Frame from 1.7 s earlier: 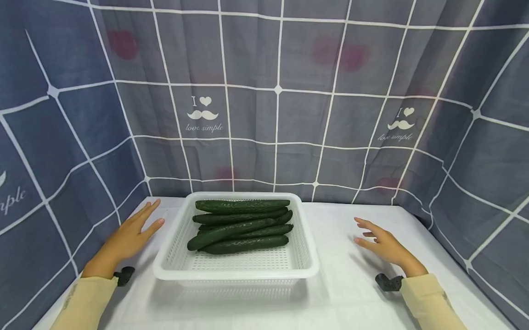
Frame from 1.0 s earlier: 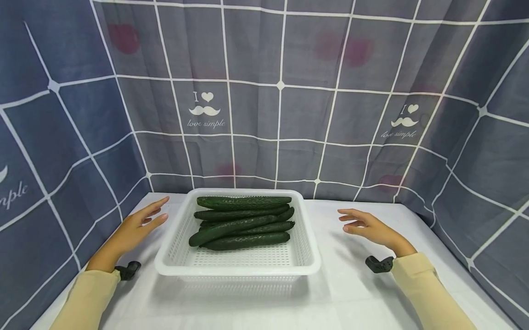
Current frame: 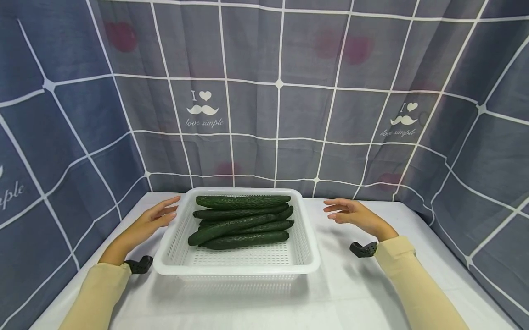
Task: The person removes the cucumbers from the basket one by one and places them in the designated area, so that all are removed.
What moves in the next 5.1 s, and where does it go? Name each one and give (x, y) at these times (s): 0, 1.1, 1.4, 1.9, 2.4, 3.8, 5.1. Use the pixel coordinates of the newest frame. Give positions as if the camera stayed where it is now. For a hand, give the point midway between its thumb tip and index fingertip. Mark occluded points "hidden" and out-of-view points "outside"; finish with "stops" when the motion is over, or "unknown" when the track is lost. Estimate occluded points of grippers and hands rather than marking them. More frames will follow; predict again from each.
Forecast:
left hand: (173, 208) (185, 215) stops
right hand: (329, 212) (309, 198) (302, 195) (287, 193) (276, 190) (254, 188) (251, 206)

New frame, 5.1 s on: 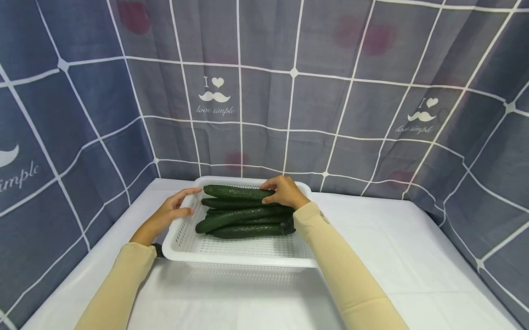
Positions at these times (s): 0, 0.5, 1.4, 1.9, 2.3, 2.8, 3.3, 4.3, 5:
straight bumpy green cucumber: (249, 193) (248, 196) (251, 191) (258, 188) (267, 187) (280, 190) (299, 191) (335, 189) (352, 197)
right hand: (259, 197) (260, 199) (265, 193) (276, 190) (286, 190) (301, 191) (319, 195) (352, 193) (367, 199)

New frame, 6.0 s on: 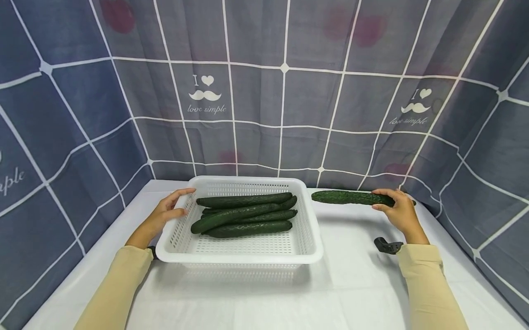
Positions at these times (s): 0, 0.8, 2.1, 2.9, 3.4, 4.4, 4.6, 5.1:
straight bumpy green cucumber: (361, 198) (352, 213) (351, 221) (343, 222) stops
right hand: (375, 199) (355, 214) (353, 222) (347, 212) (339, 210) (325, 212) (322, 211) (309, 206)

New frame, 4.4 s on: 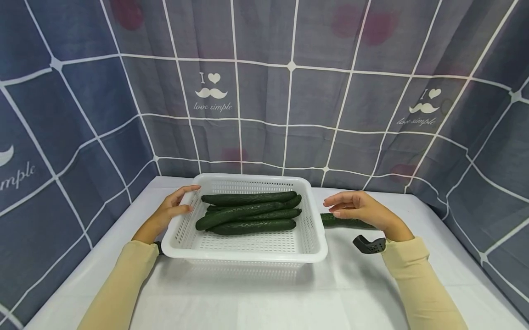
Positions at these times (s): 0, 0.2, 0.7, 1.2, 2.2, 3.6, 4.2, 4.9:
right hand: (330, 212) (327, 210) (314, 205) (299, 200) (270, 191) (250, 200) (248, 210) (246, 215)

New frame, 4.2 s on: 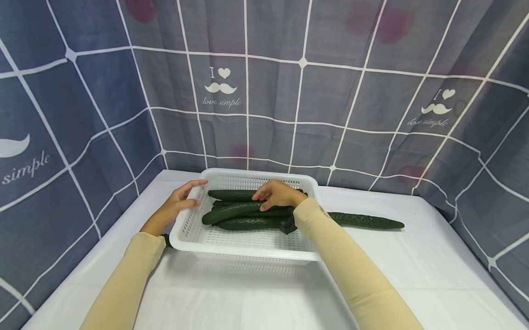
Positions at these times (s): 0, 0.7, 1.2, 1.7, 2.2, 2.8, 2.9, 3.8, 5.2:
curved dark green cucumber: (250, 208) (250, 209) (250, 209) (250, 208) (254, 200) (258, 192) (260, 191) (273, 182) (317, 197)
right hand: (254, 206) (252, 211) (250, 211) (250, 207) (251, 202) (257, 191) (258, 190) (276, 183) (329, 200)

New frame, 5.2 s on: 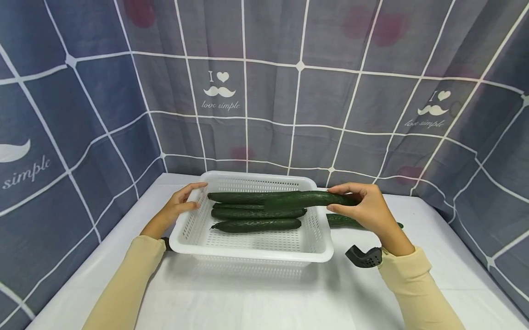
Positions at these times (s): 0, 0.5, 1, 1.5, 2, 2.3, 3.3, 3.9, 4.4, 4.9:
curved dark green cucumber: (316, 198) (331, 205) (348, 208) (361, 210) (373, 211) (374, 213) (361, 224) (358, 227) stops
right hand: (328, 201) (345, 209) (363, 212) (376, 214) (390, 216) (390, 219) (372, 227) (367, 230) (367, 235) (366, 236)

